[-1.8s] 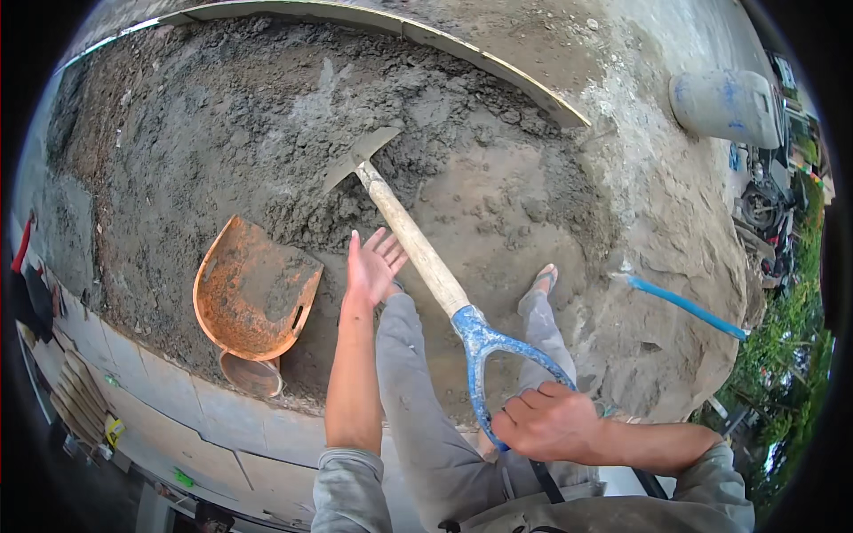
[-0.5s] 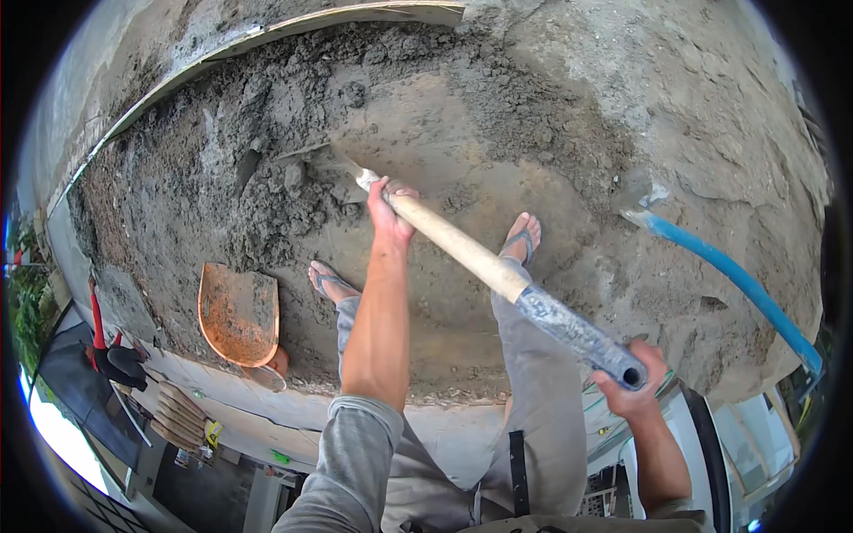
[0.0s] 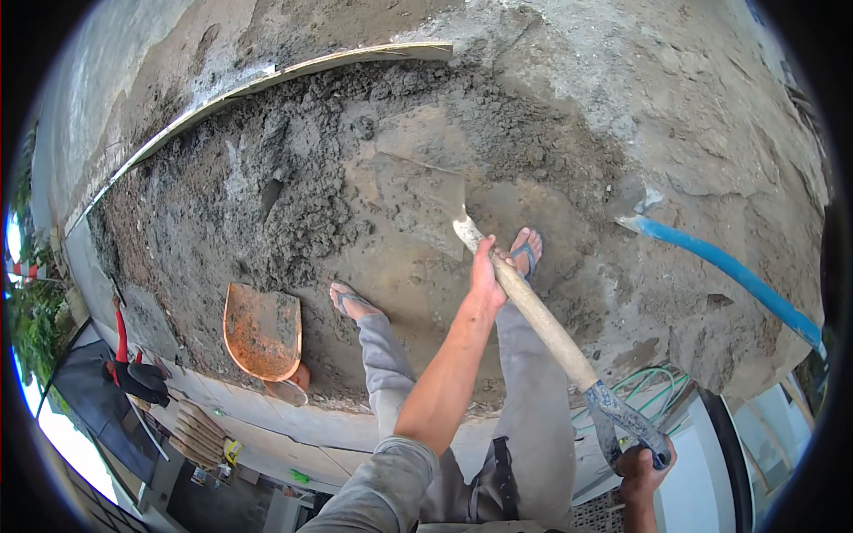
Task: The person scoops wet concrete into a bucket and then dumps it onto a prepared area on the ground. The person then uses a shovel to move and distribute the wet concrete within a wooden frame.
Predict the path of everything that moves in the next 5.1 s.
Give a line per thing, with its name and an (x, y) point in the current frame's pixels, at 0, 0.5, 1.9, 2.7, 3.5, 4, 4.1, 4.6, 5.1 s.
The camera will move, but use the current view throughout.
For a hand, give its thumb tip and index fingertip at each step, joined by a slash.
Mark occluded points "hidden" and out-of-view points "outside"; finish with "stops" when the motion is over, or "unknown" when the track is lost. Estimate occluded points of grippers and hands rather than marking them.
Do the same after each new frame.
shovel with wooden shaft and blue D-handle: (526, 301) (617, 218) (340, 195) (401, 105) (369, 140) (386, 151) (381, 157) (276, 325) (306, 307)
left hand: (492, 234)/(492, 247) (586, 169)/(591, 179) (314, 156)/(323, 151) (389, 104)/(394, 106) (340, 126)/(345, 129) (345, 135)/(348, 139) (337, 144)/(341, 148) (245, 312)/(249, 313) (277, 294)/(284, 297)
right hand: (646, 444)/(640, 453) (763, 341)/(750, 390) (570, 472)/(595, 432) (549, 6)/(572, 39) (514, 108)/(511, 134) (546, 132)/(543, 149) (550, 136)/(548, 156) (397, 357)/(405, 344) (470, 302)/(496, 300)

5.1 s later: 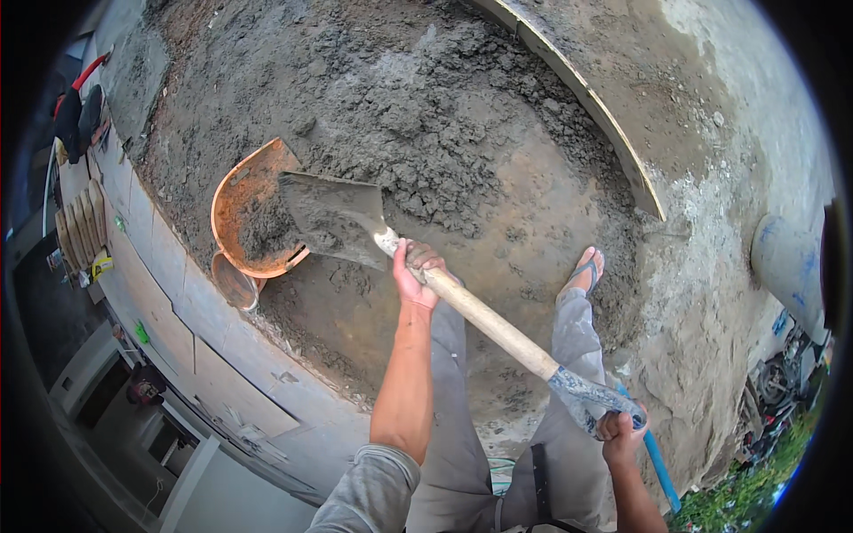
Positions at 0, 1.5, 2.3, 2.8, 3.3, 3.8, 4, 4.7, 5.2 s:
shovel with wooden shaft and blue D-handle: (467, 304) (489, 280) (493, 266) (611, 250) (544, 212) (519, 240) (434, 231) (483, 252) (534, 173)
left hand: (408, 242)/(416, 254) (432, 222)/(432, 239) (435, 207)/(449, 218) (573, 205)/(577, 213) (514, 174)/(515, 179) (472, 192)/(474, 202) (376, 183)/(381, 193) (418, 190)/(424, 205) (500, 132)/(500, 141)
right hand: (625, 413)/(624, 415) (633, 364)/(636, 367) (671, 400)/(653, 410) (724, 323)/(713, 337) (670, 273)/(663, 284) (662, 323)/(650, 326) (626, 330)/(613, 324) (652, 373)/(655, 369) (667, 261)/(658, 271)

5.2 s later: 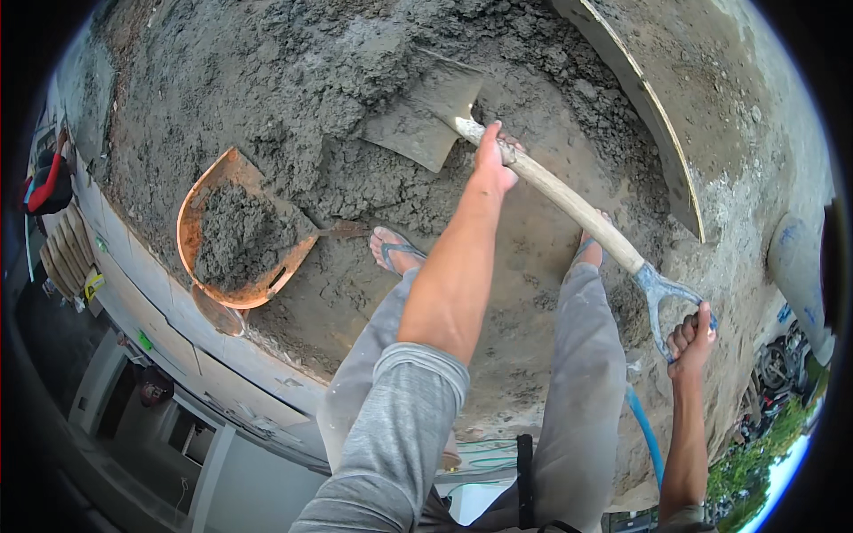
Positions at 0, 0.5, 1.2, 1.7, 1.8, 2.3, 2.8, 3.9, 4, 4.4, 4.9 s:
shovel with wooden shaft and blue D-handle: (549, 187) (354, 234) (488, 297) (601, 149) (593, 121) (406, 125) (321, 326) (542, 215) (517, 204) (509, 206) (307, 323)
left hand: (499, 121)/(499, 135) (257, 169)/(261, 189) (381, 193)/(388, 214) (547, 78)/(549, 86) (525, 53)/(529, 62) (278, 65)/(285, 84) (222, 267)/(232, 276) (480, 173)/(487, 180) (464, 162)/(470, 170) (441, 162)/(445, 169) (232, 254)/(245, 265)
right hand: (702, 313)/(689, 318) (615, 365)/(595, 358) (708, 440)/(691, 468) (735, 288)/(721, 300) (713, 257)/(699, 259) (691, 274)/(679, 268) (604, 416)/(609, 399) (704, 272)/(707, 296) (701, 264)/(708, 290) (700, 262)/(702, 279) (552, 457)/(571, 440)

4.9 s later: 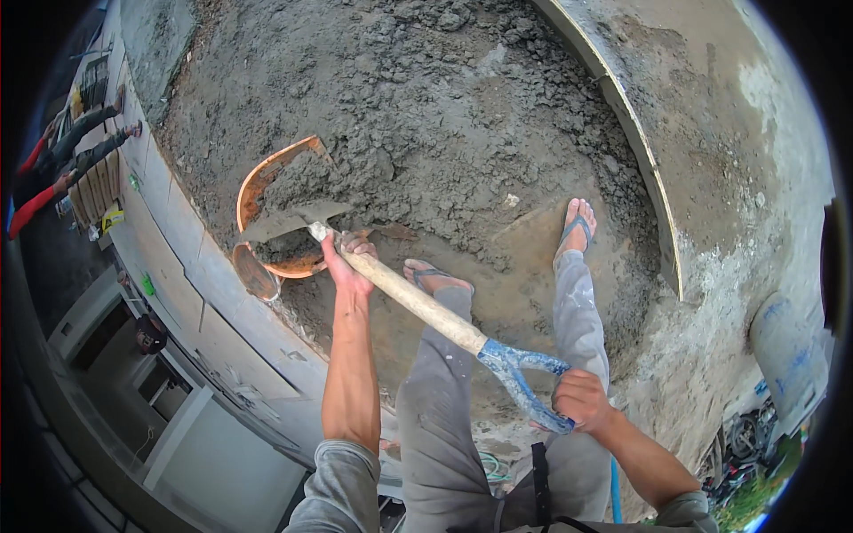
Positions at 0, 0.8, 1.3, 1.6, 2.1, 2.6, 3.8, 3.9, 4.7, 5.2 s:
shovel with wooden shaft and blue D-handle: (403, 292) (643, 124) (582, 107) (404, 106) (464, 125) (348, 286) (494, 175) (487, 169) (406, 217) (350, 275)
pale chunk of rubble: hidden hidden (389, 195) (395, 292) outside hidden hidden hidden hidden hidden
left hand: (333, 227)/(342, 239) (375, 190)/(389, 172) (387, 195)/(393, 189) (386, 301)/(392, 292) outside (473, 459)/(476, 449) (454, 143)/(459, 154) (436, 134)/(441, 143) (336, 166)/(344, 180) (305, 238)/(310, 243)
right hand: (546, 415)/(561, 403) (561, 200)/(571, 200) (605, 196)/(627, 186) unknown

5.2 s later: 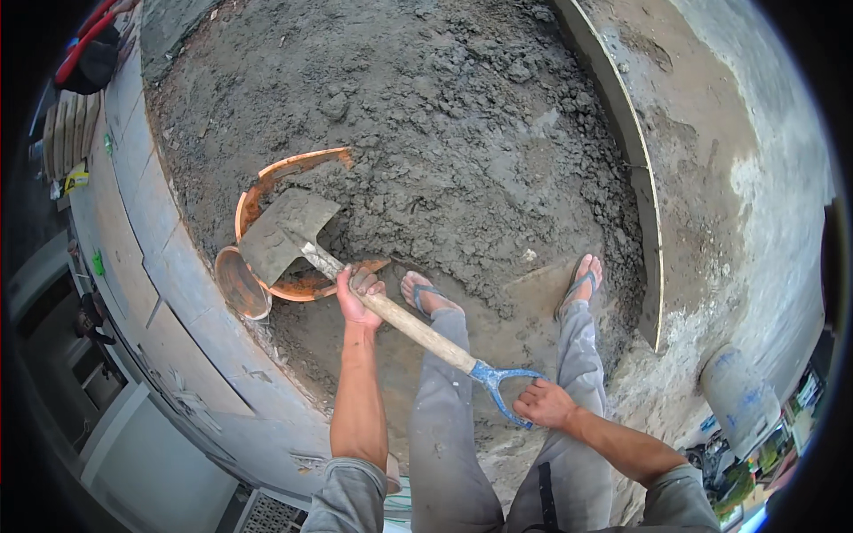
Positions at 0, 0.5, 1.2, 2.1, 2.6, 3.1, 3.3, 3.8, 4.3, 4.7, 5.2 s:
shovel with wooden shaft and blue D-handle: (400, 318) (572, 250) (390, 201) (619, 324) (562, 238) (461, 337) (559, 340) (594, 331) (539, 273) (549, 282) (460, 347)
left hand: (347, 268)/(354, 276) (522, 177)/(520, 188) (355, 145)/(356, 158) (604, 279)/(605, 289) (518, 183)/(522, 197) (350, 276)/(369, 267) (477, 272)/(485, 277) (561, 286)/(563, 298) (491, 233)/(496, 242) (495, 235)/(499, 247) (386, 292)/(396, 303)
right hand: (530, 410)/(532, 410) (696, 399)/(682, 427) (534, 301)/(525, 333) (701, 413)/(690, 429) (673, 323)/(663, 340) (586, 447)/(608, 432) (687, 433)/(679, 434) (697, 398)/(690, 419) (656, 320)/(652, 341) (669, 335)/(663, 356) (584, 429)/(599, 422)

